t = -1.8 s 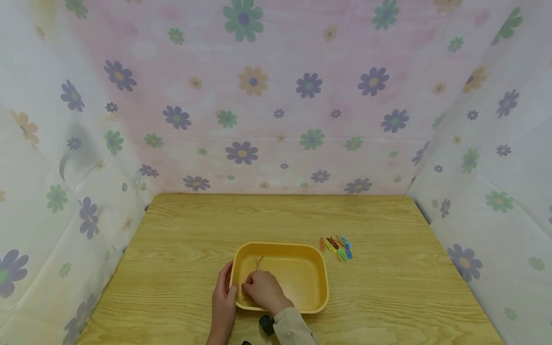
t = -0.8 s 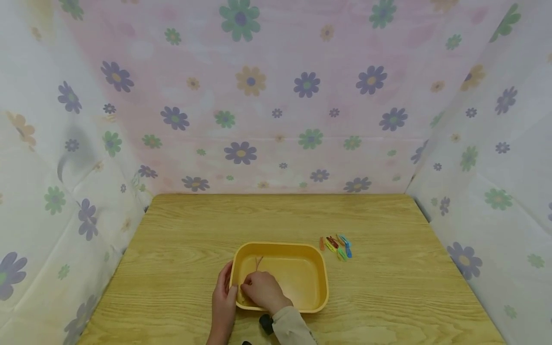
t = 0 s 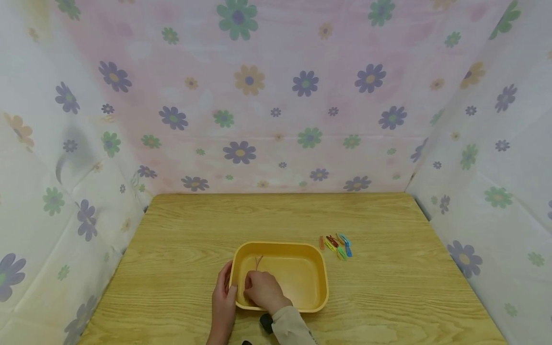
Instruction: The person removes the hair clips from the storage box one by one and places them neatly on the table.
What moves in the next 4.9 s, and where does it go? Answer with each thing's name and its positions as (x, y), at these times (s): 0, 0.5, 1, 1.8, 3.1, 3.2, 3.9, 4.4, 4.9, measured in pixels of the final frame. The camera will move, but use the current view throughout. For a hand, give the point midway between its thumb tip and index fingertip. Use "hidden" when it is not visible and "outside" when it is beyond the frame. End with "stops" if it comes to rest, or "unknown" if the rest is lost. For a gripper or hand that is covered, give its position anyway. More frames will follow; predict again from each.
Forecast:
yellow hair clip: hidden hidden (255, 279) (277, 272) (284, 270) (288, 267) (309, 258) (321, 256) (328, 258)
right hand: (251, 293) (255, 284) (261, 277) (272, 274) (293, 264) (296, 263) (322, 254) (335, 254) (342, 258)

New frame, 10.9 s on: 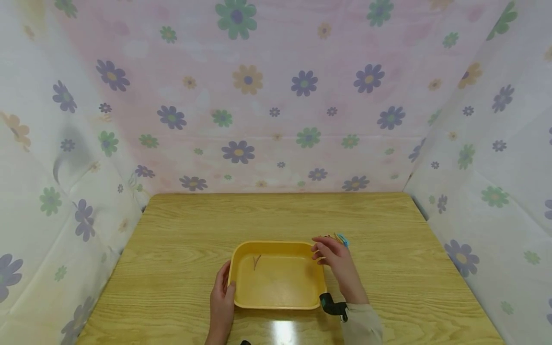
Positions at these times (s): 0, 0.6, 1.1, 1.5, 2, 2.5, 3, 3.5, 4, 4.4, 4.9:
pink hair clip: (256, 261) (256, 261) (256, 261) (256, 261) (256, 261) (256, 261) (256, 261) (255, 262) (259, 265) (262, 267) (265, 272)
right hand: (322, 243) (297, 240) (281, 245) (274, 250) (268, 257) (261, 258) (257, 259) (256, 266) (265, 269) (270, 270) (271, 273)

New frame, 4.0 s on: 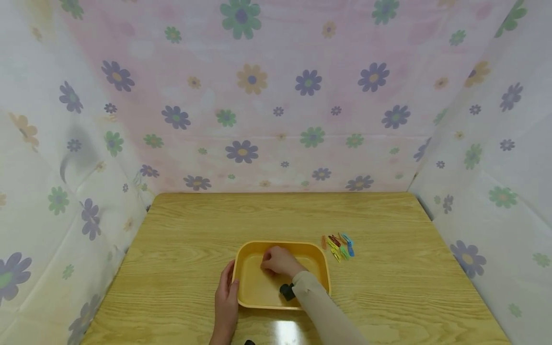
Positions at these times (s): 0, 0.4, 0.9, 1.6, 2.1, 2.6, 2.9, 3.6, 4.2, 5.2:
pink hair clip: (263, 265) (265, 266) (269, 271) (271, 274) (272, 282) (275, 281) (277, 279) (276, 276) (276, 276) (291, 272)
right hand: (269, 268) (274, 270) (275, 273) (277, 275) (274, 278) (274, 274) (275, 273) (278, 270) (278, 270) (299, 265)

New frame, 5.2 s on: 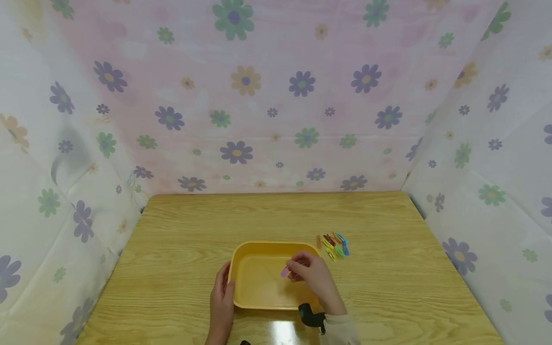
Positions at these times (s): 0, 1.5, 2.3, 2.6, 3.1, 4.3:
pink hair clip: (285, 271) (316, 260) (329, 265) (331, 266) (327, 264) (324, 252)
right hand: (294, 265) (330, 258) (344, 261) (345, 262) (342, 260) (334, 256)

